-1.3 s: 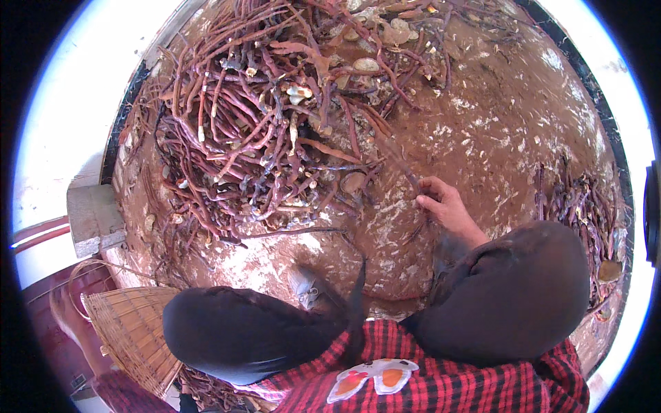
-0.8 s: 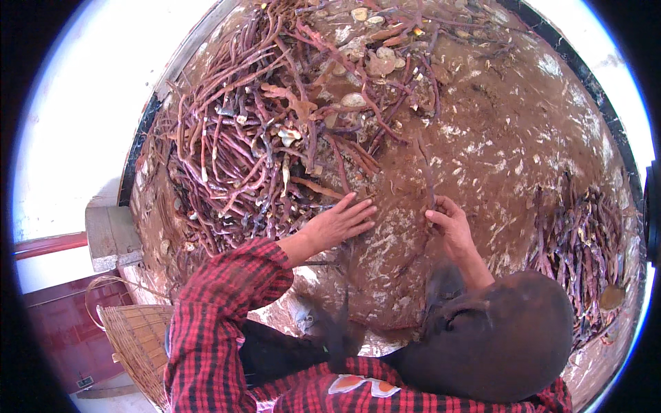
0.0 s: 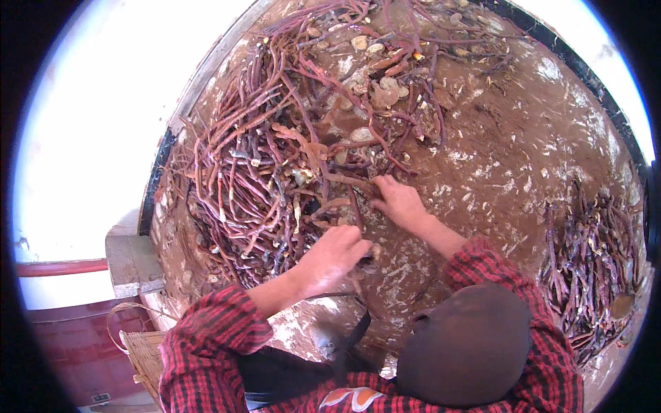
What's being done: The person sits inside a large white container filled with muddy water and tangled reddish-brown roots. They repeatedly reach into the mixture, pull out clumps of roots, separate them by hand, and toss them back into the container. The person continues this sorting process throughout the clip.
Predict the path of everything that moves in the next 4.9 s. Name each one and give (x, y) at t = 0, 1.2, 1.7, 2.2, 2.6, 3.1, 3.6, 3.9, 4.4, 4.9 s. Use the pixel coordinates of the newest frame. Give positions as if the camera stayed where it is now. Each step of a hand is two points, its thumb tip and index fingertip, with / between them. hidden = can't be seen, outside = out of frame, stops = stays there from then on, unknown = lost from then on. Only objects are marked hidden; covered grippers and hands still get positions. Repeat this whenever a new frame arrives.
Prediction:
thin dark root: hidden hidden (371, 199) (450, 190) (446, 202) (401, 206) (99, 256) hidden hidden hidden
short reddish root: (349, 182) (371, 209) (355, 213) (436, 185) (426, 199) (399, 196) (109, 254) hidden hidden hidden
handful of muddy root scraps: (364, 254) (358, 262) (364, 252) (371, 241) (361, 210) (383, 216) (92, 258) hidden hidden hidden
small muddy root chunk: hidden hidden hidden hidden hidden hidden hidden (427, 127) (427, 128) (408, 186)
left hand: (358, 266)/(366, 250) (359, 260)/(352, 246) (373, 259)/(363, 253) (384, 250)/(382, 242) (377, 199)/(381, 192) (412, 238)/(396, 194) (76, 252)/(75, 249) (118, 355)/(112, 355) (110, 313)/(100, 306) (422, 203)/(406, 164)
right hand: (379, 200)/(379, 182) (381, 244)/(380, 225) (384, 229)/(382, 216) (423, 215)/(419, 211) (413, 245)/(407, 240) (382, 251)/(382, 262) (408, 233)/(408, 227) (417, 243)/(419, 238) (430, 140)/(430, 123) (414, 173)/(411, 170)

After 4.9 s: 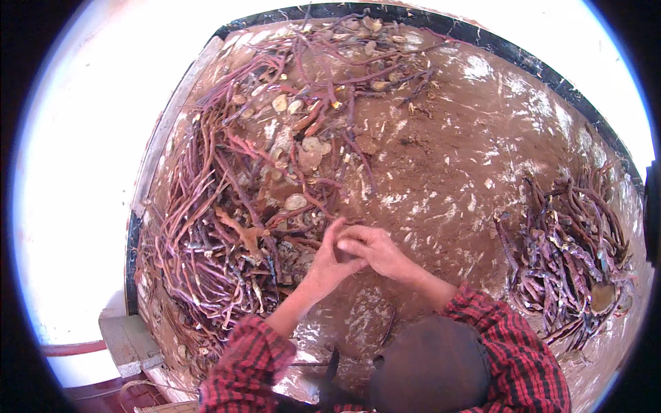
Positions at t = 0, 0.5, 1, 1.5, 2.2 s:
flat brown root piece: (367, 145) (366, 154) (316, 223) (306, 242) (323, 257)
clump of pale root slices: (312, 153) (312, 153) (312, 153) (304, 164) (344, 205)
small muddy root chunk: (343, 248) (324, 264) hidden hidden hidden
left hand: (360, 260)/(340, 224) (309, 242)/(320, 241) (322, 212)/(323, 202) (308, 241)/(307, 231) (327, 251)/(324, 229)
right hand: (346, 234)/(346, 229) (369, 153)/(370, 139) (328, 209)/(324, 200) (311, 176)/(312, 151) (348, 227)/(341, 219)

